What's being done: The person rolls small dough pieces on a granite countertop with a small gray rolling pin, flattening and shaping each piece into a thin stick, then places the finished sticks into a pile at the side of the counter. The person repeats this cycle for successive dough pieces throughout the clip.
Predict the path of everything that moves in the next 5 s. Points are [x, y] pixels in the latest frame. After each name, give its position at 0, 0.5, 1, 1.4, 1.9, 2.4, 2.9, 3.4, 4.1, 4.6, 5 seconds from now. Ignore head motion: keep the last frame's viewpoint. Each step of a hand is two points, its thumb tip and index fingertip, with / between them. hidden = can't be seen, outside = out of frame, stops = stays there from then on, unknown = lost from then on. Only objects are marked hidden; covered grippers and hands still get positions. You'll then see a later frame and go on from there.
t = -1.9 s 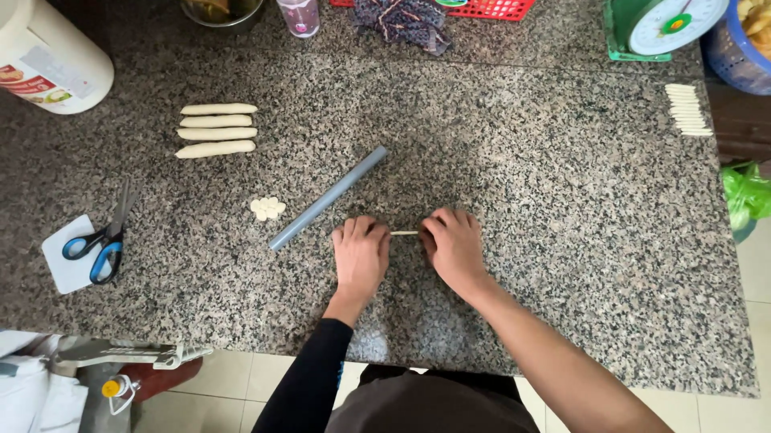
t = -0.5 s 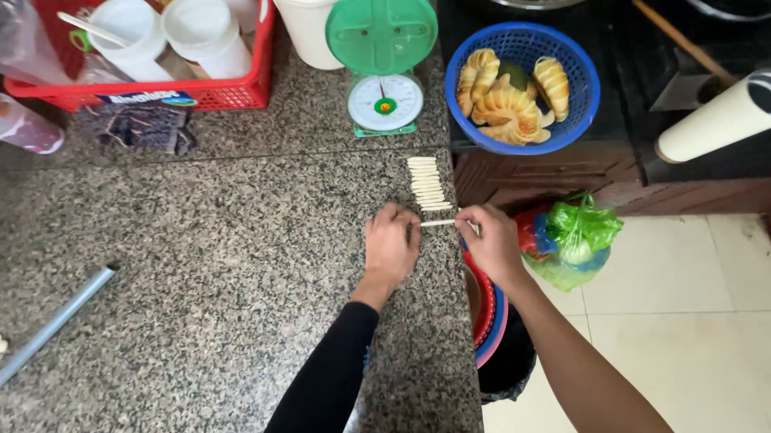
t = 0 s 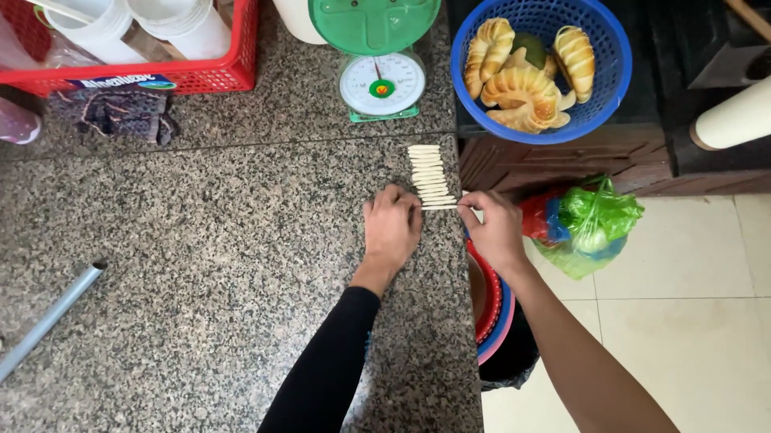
gray rolling pin: [43, 328] [43, 328] [43, 328] [43, 328] [43, 328] [13, 346] outside outside outside outside outside
left hand: [416, 210]/[416, 205] [418, 211]/[416, 205] [397, 228]/[403, 219] [327, 349]/[316, 305] outside outside outside outside outside outside/[4, 366] outside
right hand: [460, 208]/[464, 203] [461, 208]/[466, 203] [474, 216]/[477, 207] [359, 273]/[345, 264] outside/[2, 347] outside outside outside [40, 378]/[28, 355] outside outside

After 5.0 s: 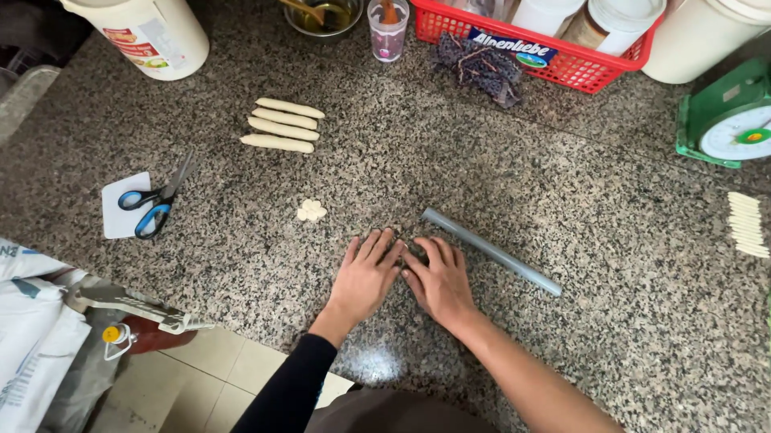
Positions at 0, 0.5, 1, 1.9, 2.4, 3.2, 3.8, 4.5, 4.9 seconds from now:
gray rolling pin: [493, 251] [493, 251] [498, 240] [404, 229] [405, 220] [408, 237] [406, 247] [353, 223] [349, 221]
left hand: [394, 268]/[397, 244] [390, 275]/[391, 246] [396, 277]/[392, 243] [384, 236]/[377, 207] [384, 210]/[381, 181] [380, 241]/[377, 217] [380, 245]/[377, 216] [336, 251]/[337, 222] [389, 283]/[390, 255]
right hand: [405, 273]/[405, 252] [407, 270]/[404, 248] [497, 245]/[504, 230] [413, 232]/[418, 209] [412, 207]/[417, 178] [418, 238]/[422, 224] [422, 241]/[429, 214] [400, 283]/[398, 256] [405, 283]/[403, 261]

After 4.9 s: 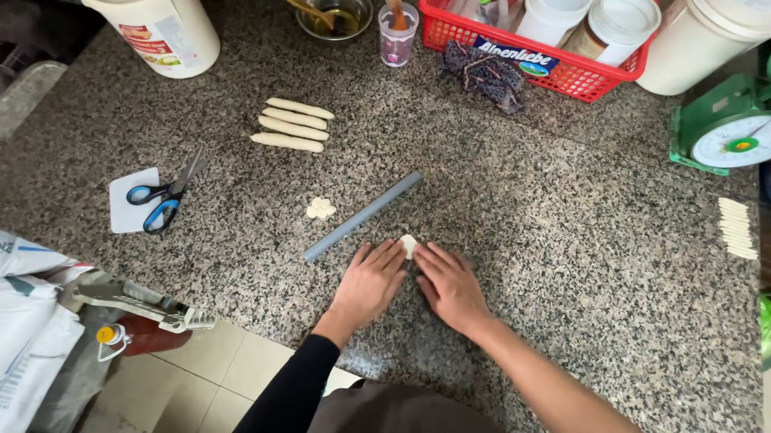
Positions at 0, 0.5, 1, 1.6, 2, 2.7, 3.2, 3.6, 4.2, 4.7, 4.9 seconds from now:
small dough piece: [408, 247] [411, 247] [407, 252] [409, 251] [408, 248] [410, 251] [409, 253] [408, 256] [409, 259] stops
left hand: [402, 276]/[403, 250] [408, 262]/[405, 234] [404, 267]/[401, 238] [406, 267]/[401, 242] [405, 274]/[400, 247] [407, 273]/[402, 252] [409, 279]/[401, 258] [408, 285]/[401, 261] [406, 292]/[400, 265] [403, 288]/[398, 268] [400, 275]/[401, 259]
right hand: [418, 277]/[416, 255] [422, 258]/[422, 240] [416, 269]/[412, 243] [413, 267]/[413, 248] [412, 275]/[413, 252] [416, 276]/[415, 256] [414, 280]/[413, 261] [413, 286]/[415, 264] [414, 289]/[413, 268] [415, 288]/[417, 274] [417, 274]/[417, 262]

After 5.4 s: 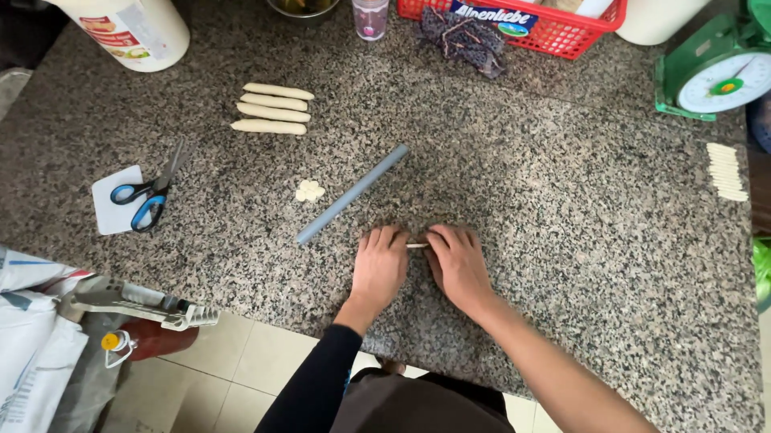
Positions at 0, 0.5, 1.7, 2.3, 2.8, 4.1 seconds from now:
left hand: [402, 254]/[406, 236] [416, 246]/[410, 215] [410, 254]/[406, 224] [411, 265]/[406, 232] [412, 259]/[408, 229] [402, 237]/[402, 221]
right hand: [432, 253]/[429, 237] [426, 243]/[421, 214] [425, 259]/[427, 228] [433, 267]/[437, 234] [426, 264]/[429, 231] [442, 241]/[443, 230]

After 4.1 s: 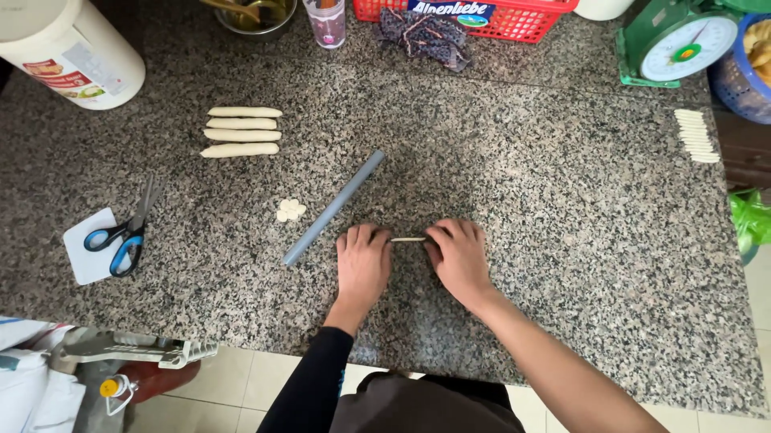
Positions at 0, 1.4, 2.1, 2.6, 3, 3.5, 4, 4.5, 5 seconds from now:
gray rolling pin: [334, 208] [334, 208] [334, 208] [334, 208] [334, 208] [334, 208] [334, 208] [341, 217] [361, 218]
small dough piece: [408, 239] [749, 187] [725, 157] [721, 159] [723, 173] stops
left hand: [389, 246]/[387, 230] [770, 181]/[770, 177] [742, 144]/[743, 141] [740, 146]/[742, 141] [765, 165]/[762, 146] outside [399, 230]/[388, 211] [277, 235]/[272, 225] [230, 226]/[228, 226]
right hand: [429, 245]/[429, 233] outside outside outside outside outside/[748, 174] [487, 186]/[459, 182] [328, 240]/[316, 216] [352, 238]/[332, 220]

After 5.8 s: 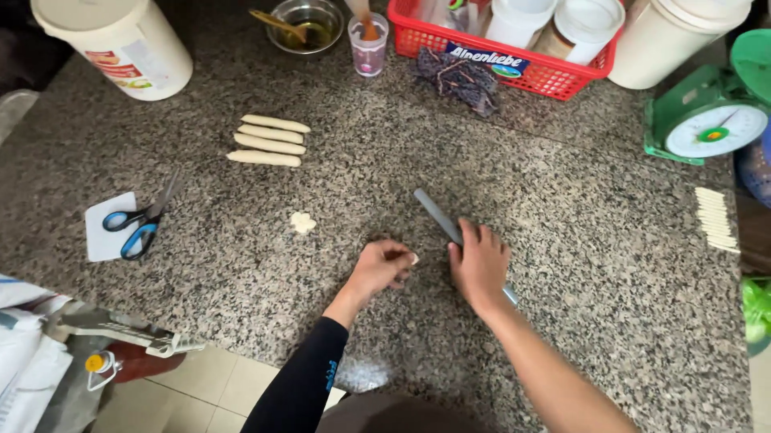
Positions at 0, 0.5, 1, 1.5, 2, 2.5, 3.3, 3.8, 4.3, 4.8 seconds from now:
gray rolling pin: [466, 247] [476, 243] [476, 243] [460, 244] [431, 236] [416, 251] [408, 233] [407, 241] [402, 243] [401, 261]
small dough piece: [413, 259] [401, 258] [405, 258] [401, 256] stops
left hand: [412, 258]/[411, 260] [400, 253]/[389, 251] [400, 276]/[396, 253] [412, 283]/[410, 255] [402, 277]/[394, 248] [390, 254]/[382, 225] [387, 212]/[382, 182] [380, 252]/[383, 227] [382, 224]/[373, 199] [381, 273]/[381, 244]
right hand: [452, 244]/[464, 221] [409, 277]/[406, 252] [416, 266]/[417, 249] [455, 252]/[466, 240] [433, 244]/[437, 230] [418, 251]/[420, 227] [410, 209]/[421, 176] [419, 249]/[422, 233] [419, 223]/[424, 201] [423, 259]/[424, 231]

